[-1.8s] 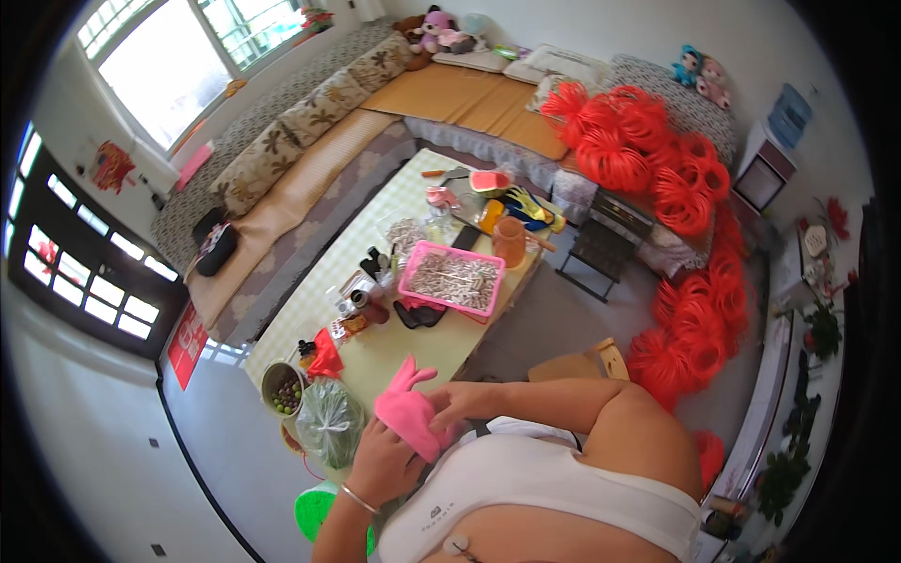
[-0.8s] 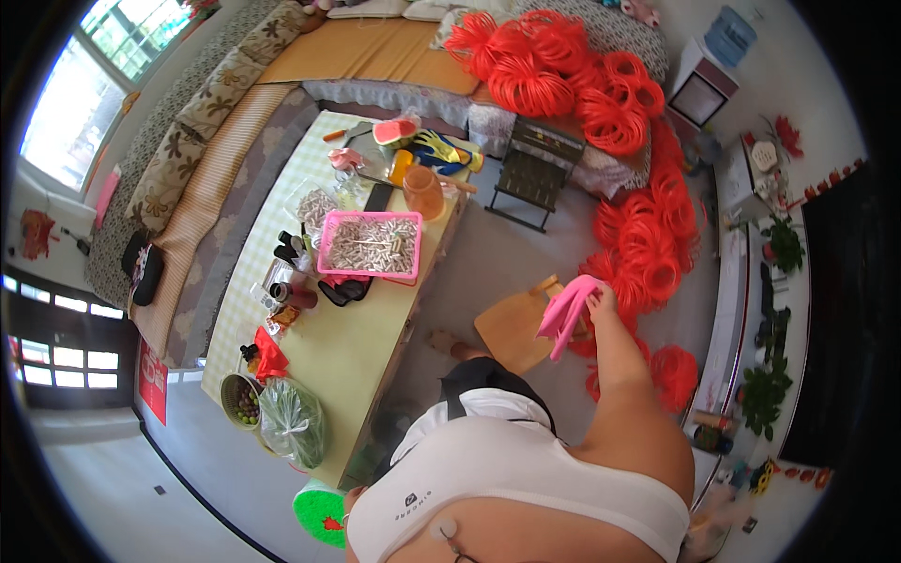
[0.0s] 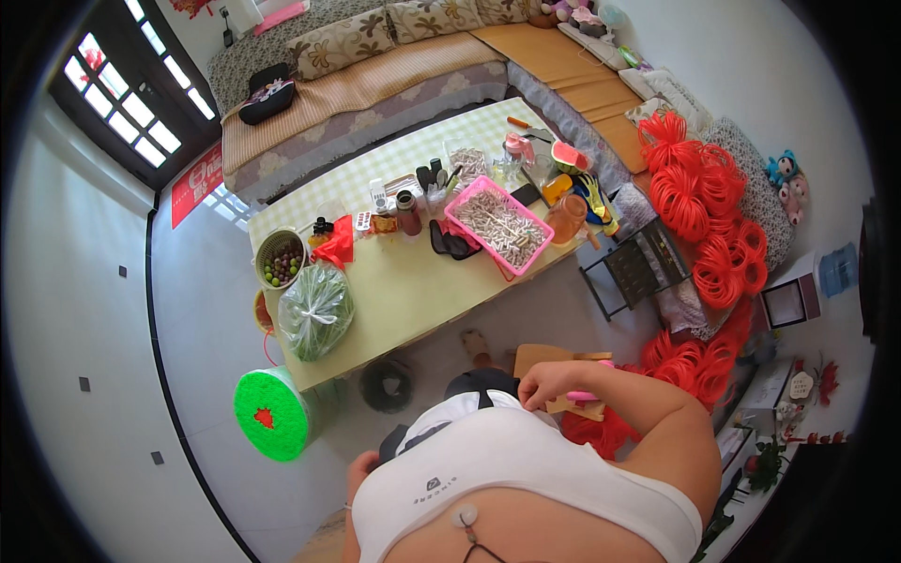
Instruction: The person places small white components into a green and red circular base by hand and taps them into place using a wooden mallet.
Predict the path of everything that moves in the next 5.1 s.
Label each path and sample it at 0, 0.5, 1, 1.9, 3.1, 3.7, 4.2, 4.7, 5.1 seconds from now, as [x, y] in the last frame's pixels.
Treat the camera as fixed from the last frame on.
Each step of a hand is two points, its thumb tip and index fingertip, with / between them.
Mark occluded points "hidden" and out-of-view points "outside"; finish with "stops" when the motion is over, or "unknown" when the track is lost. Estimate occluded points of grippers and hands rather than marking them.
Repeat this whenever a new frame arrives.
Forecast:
small wooden stool: hidden hidden hidden hidden [476, 475] [476, 475] [474, 475] [459, 469] [456, 471]
left hand: [393, 464]/[386, 458] [379, 492]/[382, 486] [393, 499]/[398, 492] [414, 533]/[416, 525] [536, 478]/[547, 477] [493, 462]/[487, 471] [479, 452]/[470, 479] [466, 460]/[471, 466] [467, 451]/[459, 457]
right hand: [527, 409]/[530, 408] [544, 422]/[541, 417] [556, 420]/[552, 423] [501, 417]/[501, 422] [521, 313]/[527, 310] [429, 327]/[427, 331] [435, 324]/[430, 328] [430, 342]/[427, 341] [424, 349]/[422, 349]

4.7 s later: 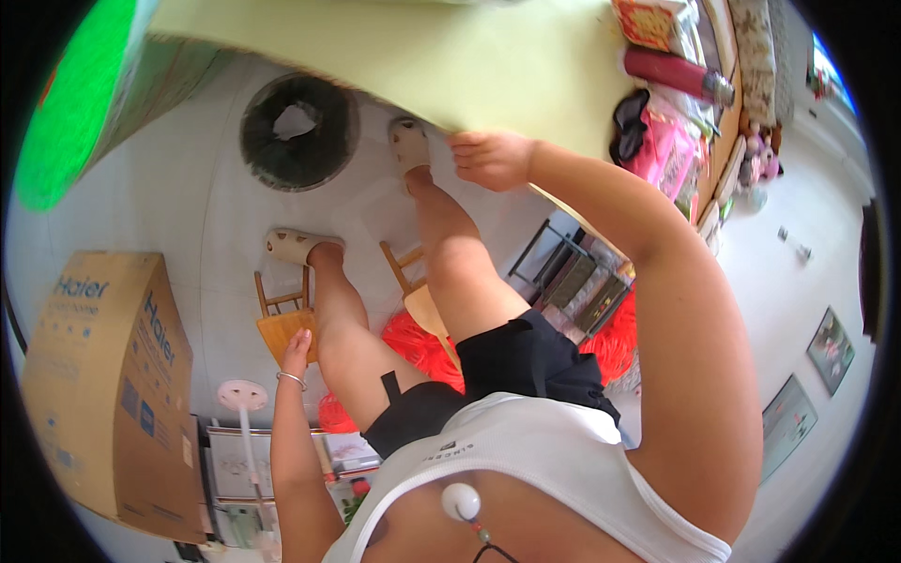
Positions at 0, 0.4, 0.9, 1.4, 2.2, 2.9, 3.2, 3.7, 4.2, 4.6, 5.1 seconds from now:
small wooden stool: [286, 327] [278, 325] [278, 325] [278, 325] [295, 361] [286, 358] [311, 372] stops
pink basket of white components: [670, 155] [670, 155] [670, 155] [670, 155] [670, 155] [670, 155] [670, 155] [641, 191] [634, 169] [676, 201] [449, 308]
left hand: [310, 331]/[301, 329] [329, 333]/[302, 318] [311, 324]/[298, 318] [307, 325]/[288, 318] [294, 321]/[266, 336] [295, 315]/[274, 330] [268, 319]/[255, 331] [263, 328]/[251, 337] [229, 318]/[215, 323] [234, 336]/[208, 343] [448, 423]/[405, 363]
right hand: [474, 178]/[468, 169] [455, 178]/[449, 170] [486, 176]/[475, 168] [486, 170]/[477, 168] [457, 122]/[457, 122] [458, 125]/[455, 124] [427, 133]/[421, 125] [681, 190]/[691, 186] [651, 187]/[649, 186] [691, 227]/[686, 220] [512, 270]/[497, 251]

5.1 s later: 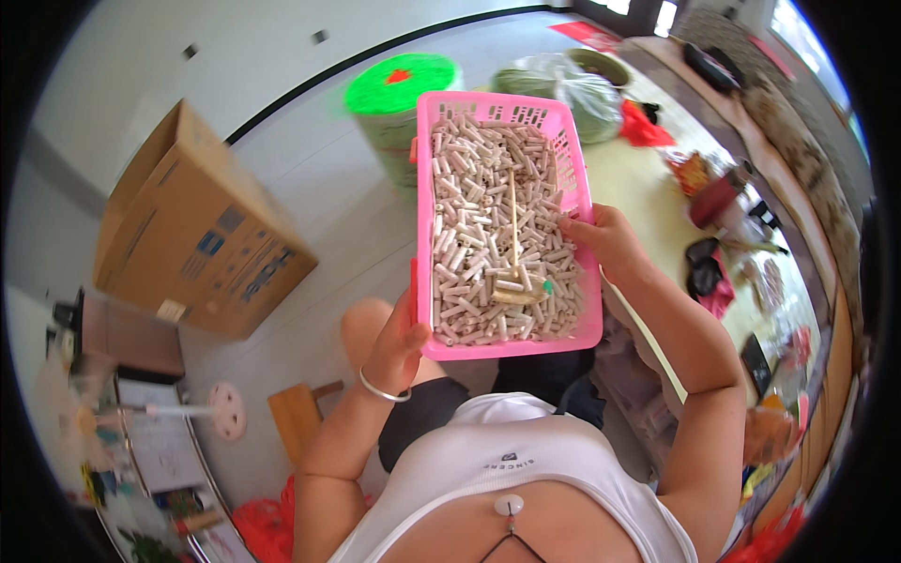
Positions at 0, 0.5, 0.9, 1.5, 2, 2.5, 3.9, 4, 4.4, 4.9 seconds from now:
pink basket of white components: [504, 225] [415, 284] [414, 281] [419, 289] [388, 296] [300, 401] [312, 434] [312, 432] [315, 428] [316, 415]
left hand: [425, 327]/[441, 274] [376, 377]/[387, 336] [393, 373]/[393, 332] [401, 378]/[396, 341] [386, 389]/[375, 354] [313, 460]/[309, 441] [295, 462]/[290, 472] [294, 459]/[288, 471] [286, 424]/[270, 436] [394, 285]/[368, 263]
right hand: [560, 219]/[555, 222] [455, 267]/[421, 255] [469, 255]/[455, 252] [412, 286]/[395, 277] [487, 204]/[474, 204] [554, 182]/[546, 182] [587, 213]/[580, 212] [588, 214]/[581, 212] [586, 220]/[580, 217] [577, 222]/[572, 221]

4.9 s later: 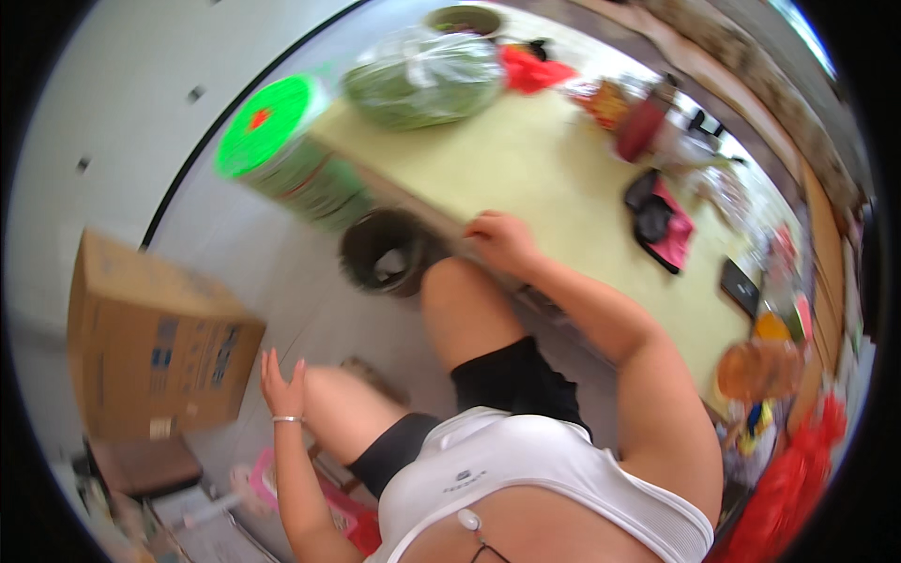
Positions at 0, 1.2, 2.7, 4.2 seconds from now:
black and pink face mask: [657, 220] [703, 228] [692, 221] [692, 221]
left hand: [302, 365]/[271, 349] [314, 339]/[308, 344] [328, 352]/[317, 356] [257, 180]/[261, 181]
right hand: [476, 235]/[470, 235] [674, 234]/[673, 222] [779, 463]/[792, 458] [454, 219]/[441, 173]

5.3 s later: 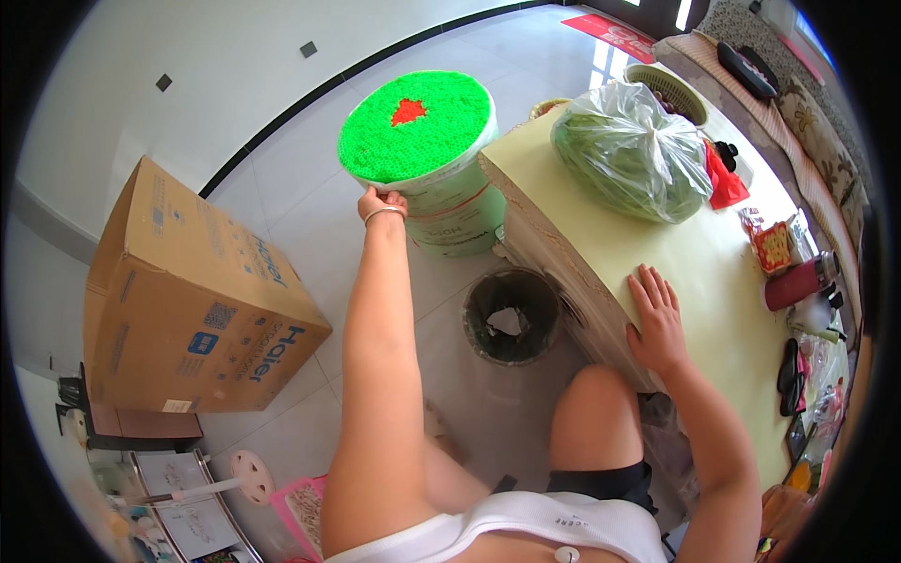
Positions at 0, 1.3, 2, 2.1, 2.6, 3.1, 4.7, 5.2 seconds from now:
green and red cylindrical tube bundle: [425, 152] [353, 273] [343, 319] [329, 328] [326, 334] [315, 332] [312, 339] [320, 361]
dark round trash bin: [512, 315] [512, 315] [512, 315] [512, 315] [515, 311] [493, 266] [476, 293] [476, 293]
left hand: [369, 180]/[377, 188] [285, 338]/[286, 346] [262, 353]/[265, 350] [274, 356]/[269, 352] [293, 370]/[278, 356] [293, 372]/[281, 359] [289, 360]/[282, 353] [274, 363]/[272, 349]
right hand: [636, 326]/[636, 276] [634, 318]/[631, 272] [626, 313]/[625, 270] [601, 323]/[590, 293] [512, 343]/[515, 340] [492, 296]/[492, 297] [403, 245]/[403, 249] [438, 315]/[435, 326]

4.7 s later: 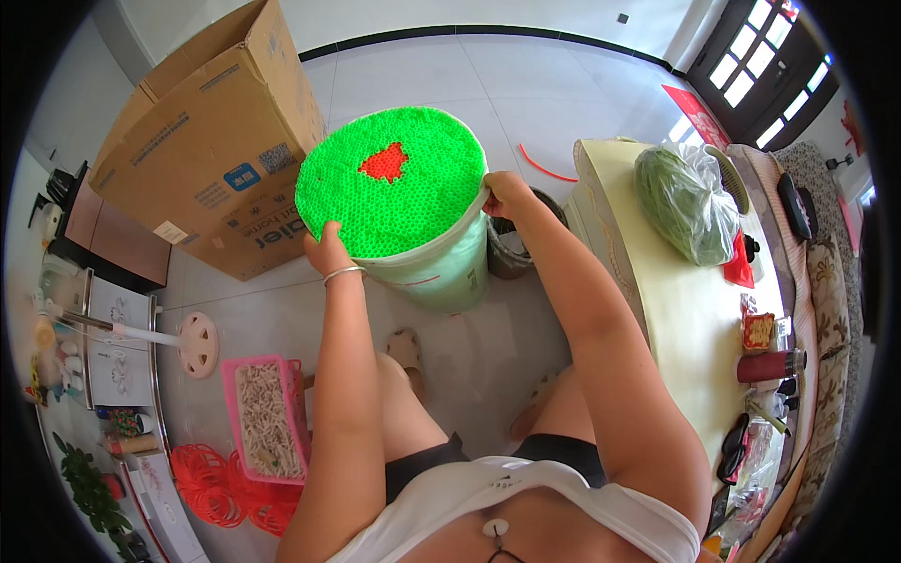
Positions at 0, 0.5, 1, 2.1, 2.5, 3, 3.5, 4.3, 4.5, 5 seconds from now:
green and red cylindrical tube bundle: [397, 197] [399, 214] [398, 212] [405, 212] [403, 219] [442, 259] [532, 292] [525, 317] stops
dark round trash bin: [521, 239] [521, 239] [525, 251] [522, 181] stops
left hand: [331, 222]/[324, 215] [312, 220]/[314, 208] [311, 222]/[313, 214] [313, 222]/[317, 224] [323, 238]/[321, 231] [347, 243]/[351, 219] [441, 260]/[443, 238] [492, 324]/[457, 259] [507, 334]/[469, 267] [483, 285]/[449, 230]
right hand: [478, 179]/[475, 182] [485, 246]/[477, 254] [520, 279]/[516, 279] [486, 168]/[484, 175] [500, 188]/[495, 192] [532, 310]/[525, 314] [607, 342]/[601, 342] [576, 303]/[605, 262] [586, 311]/[617, 268] [589, 311]/[617, 269]

